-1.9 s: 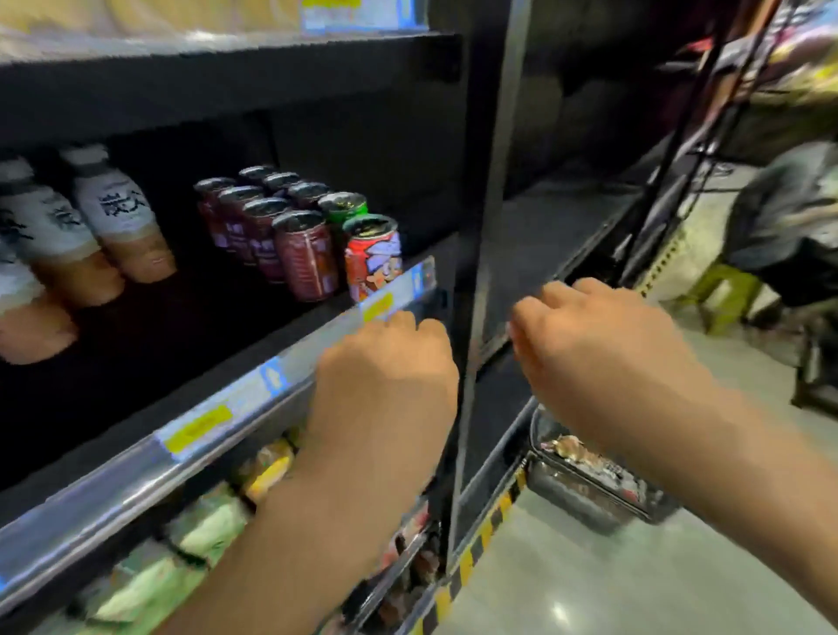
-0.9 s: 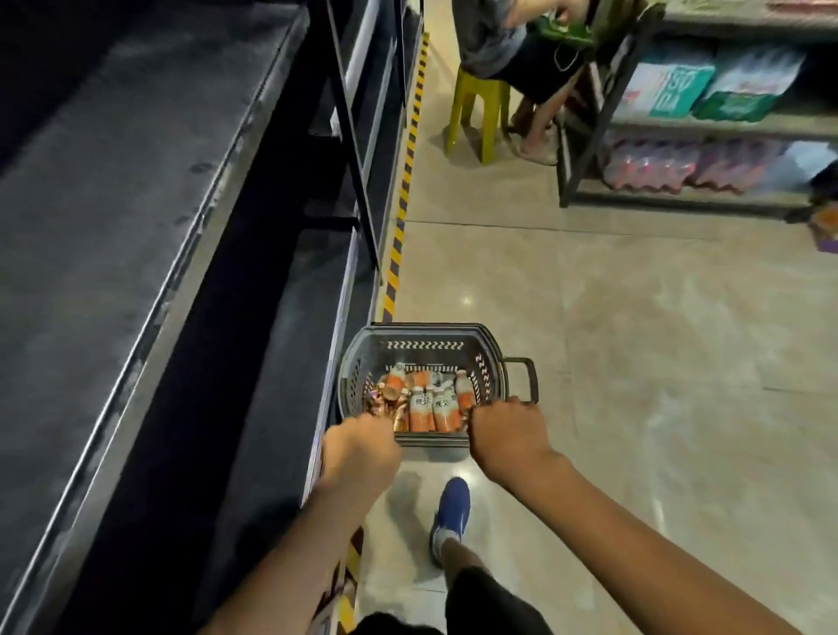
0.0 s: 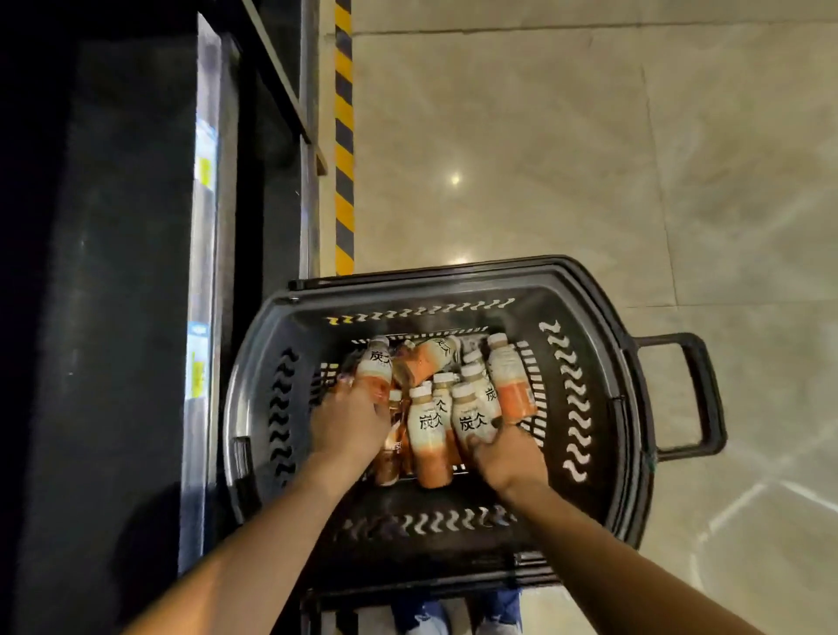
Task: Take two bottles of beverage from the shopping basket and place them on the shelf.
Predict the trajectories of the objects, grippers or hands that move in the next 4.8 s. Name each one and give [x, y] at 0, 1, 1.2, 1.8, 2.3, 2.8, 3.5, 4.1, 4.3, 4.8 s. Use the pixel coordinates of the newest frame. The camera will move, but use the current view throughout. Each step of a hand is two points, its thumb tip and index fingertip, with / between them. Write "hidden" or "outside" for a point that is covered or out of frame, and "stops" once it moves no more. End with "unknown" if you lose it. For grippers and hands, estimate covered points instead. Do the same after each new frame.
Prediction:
white and orange Tanbing coffee bottle: [375, 374] [394, 410] [414, 426] hidden hidden hidden hidden hidden hidden hidden
white and orange Tanbing coffee bottle: [474, 424] [487, 441] [531, 445] hidden hidden hidden hidden hidden hidden hidden
left hand: [381, 396]/[368, 396] [420, 403]/[377, 379] [447, 424]/[402, 377] unknown
right hand: [467, 436]/[485, 436] [458, 419]/[489, 410] [493, 419]/[518, 404] unknown

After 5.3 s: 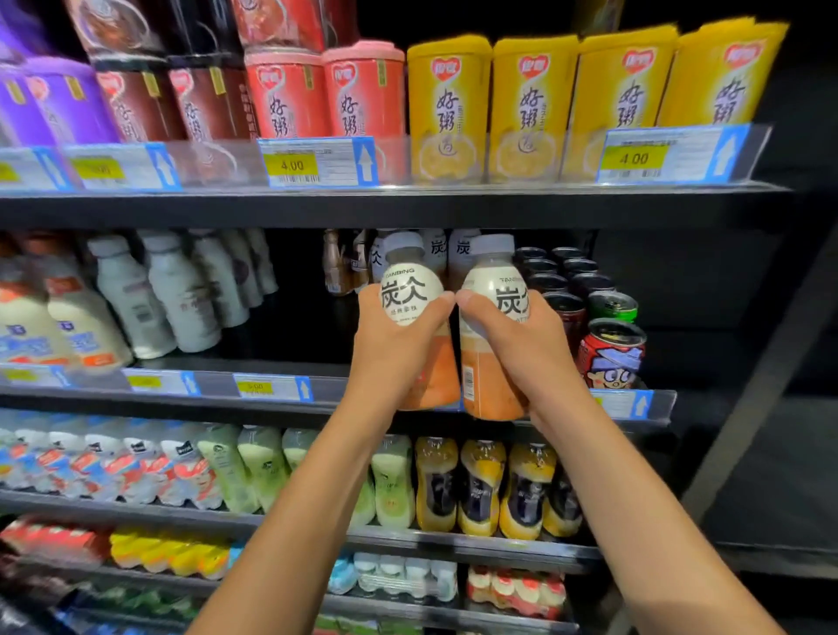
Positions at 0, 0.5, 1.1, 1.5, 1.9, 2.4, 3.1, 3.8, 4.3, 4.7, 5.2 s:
white and orange Tanbing coffee bottle: [418, 322] [402, 286] [401, 282] [403, 281] [411, 279] [414, 271] [414, 266] [406, 265] [406, 265] hidden hidden
white and orange Tanbing coffee bottle: [495, 327] [481, 286] [480, 284] [480, 284] [466, 279] [464, 269] [464, 266] [467, 272] [467, 272] [467, 272] hidden
left hand: [453, 291]/[407, 290] [437, 269]/[398, 255] [438, 285]/[399, 261] [429, 298]/[389, 273] [426, 297]/[406, 282] [428, 282]/[415, 281] [426, 279]/[414, 276] [436, 297]/[430, 300] [522, 340]/[488, 348] [835, 573]/[762, 553] outside
right hand: [456, 294]/[478, 297] [450, 246]/[488, 250] [453, 272]/[481, 267] [457, 299]/[496, 274] [452, 291]/[486, 277] [450, 278]/[471, 278] [453, 275]/[474, 273] [448, 290]/[475, 288] [546, 359]/[569, 370] outside outside

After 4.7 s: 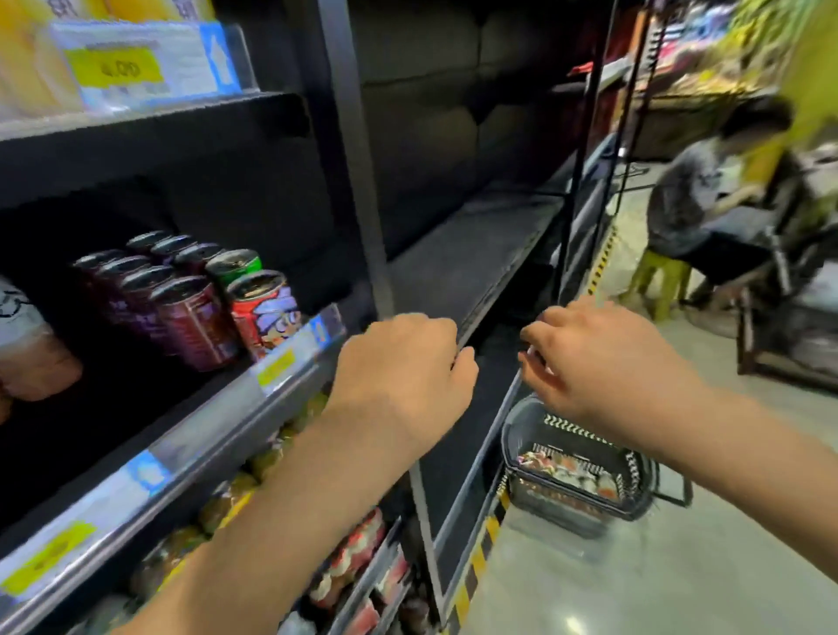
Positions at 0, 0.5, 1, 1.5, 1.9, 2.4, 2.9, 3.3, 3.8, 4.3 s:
slim brown Nescafe coffee bottle: hidden hidden hidden [533, 445] [533, 445] [524, 463] [527, 462] [565, 416] [621, 335] [638, 271]
white and orange Tanbing coffee bottle: hidden hidden [559, 483] [559, 483] [559, 483] [558, 480] [561, 481] [601, 437] [673, 366] [690, 297]
left hand: [473, 337]/[444, 360] [584, 348]/[569, 359] [581, 347]/[577, 356] [567, 395]/[563, 400] [539, 441]/[535, 446] [532, 471]/[517, 463] [537, 468]/[522, 465] [573, 420]/[566, 416] [637, 333]/[626, 338] [654, 265]/[641, 268]
right hand: [516, 353]/[542, 363] [642, 381]/[650, 384] [643, 359]/[643, 365] [602, 406]/[604, 411] [561, 445]/[566, 452] [547, 471]/[570, 480] [548, 466]/[567, 482] [590, 421]/[598, 434] [659, 350]/[668, 356] [674, 281]/[685, 286]

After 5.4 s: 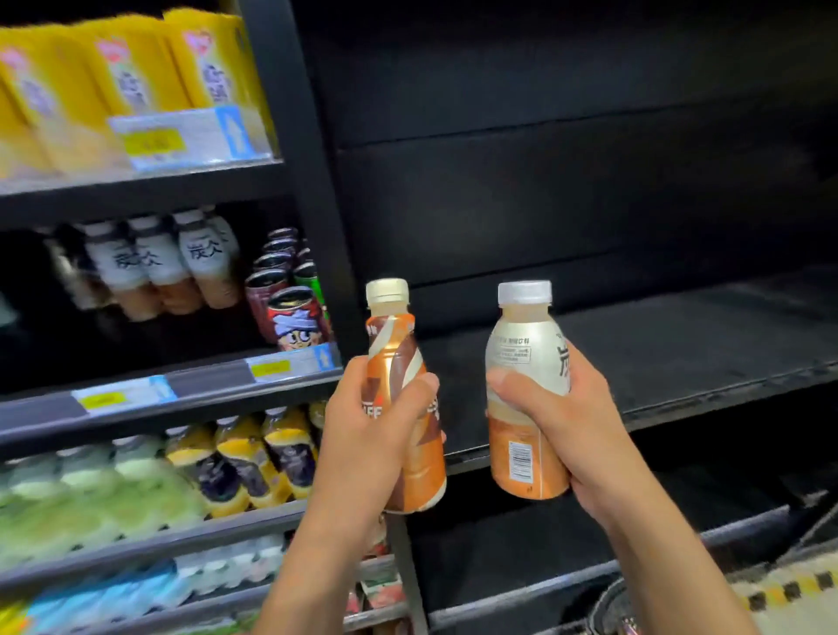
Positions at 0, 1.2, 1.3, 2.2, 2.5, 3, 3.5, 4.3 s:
slim brown Nescafe coffee bottle: [402, 397] outside outside [42, 299] [45, 289] [49, 285] [55, 280] [60, 276]
white and orange Tanbing coffee bottle: [528, 390] [56, 332] [61, 320] [100, 300] [99, 295] [96, 292] [97, 290] [106, 285]
left hand: [431, 377]/[421, 369] outside outside [56, 287]/[33, 284] [58, 290]/[38, 279] [68, 288]/[43, 275] [73, 283]/[48, 273] [78, 278]/[51, 270]
right hand: [492, 379]/[503, 353] [1, 326]/[38, 319] [6, 312]/[51, 319] [61, 305]/[107, 280] [66, 302]/[122, 277] [59, 299]/[118, 277] [63, 297]/[117, 274] [65, 294]/[135, 270]

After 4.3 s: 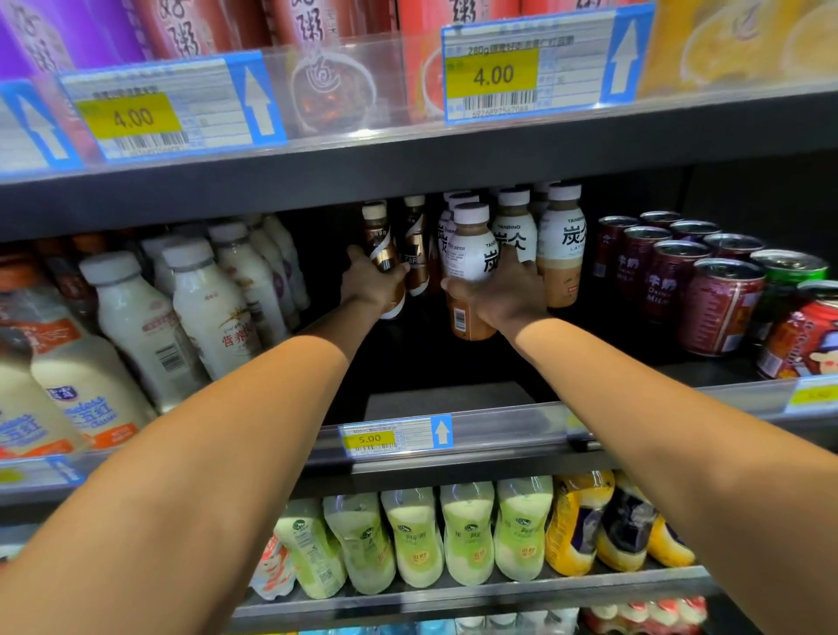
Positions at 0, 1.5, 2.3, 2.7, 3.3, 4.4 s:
left hand: [407, 263]/[368, 253] outside outside outside outside outside
right hand: [438, 279]/[489, 256] outside outside outside outside outside

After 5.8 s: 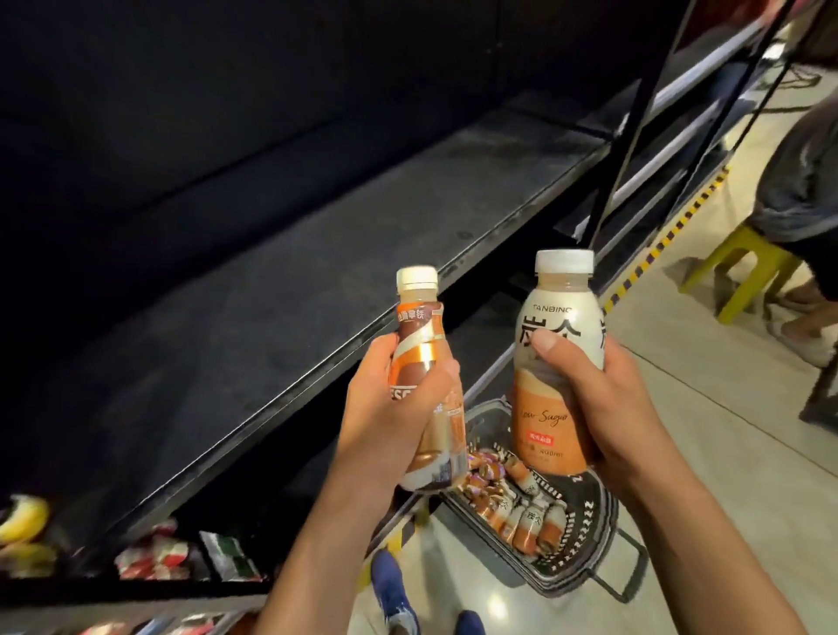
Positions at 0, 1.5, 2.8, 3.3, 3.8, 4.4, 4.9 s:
slim brown Nescafe coffee bottle: [426, 380] hidden outside outside outside outside outside
white and orange Tanbing coffee bottle: [558, 364] hidden hidden outside outside outside outside

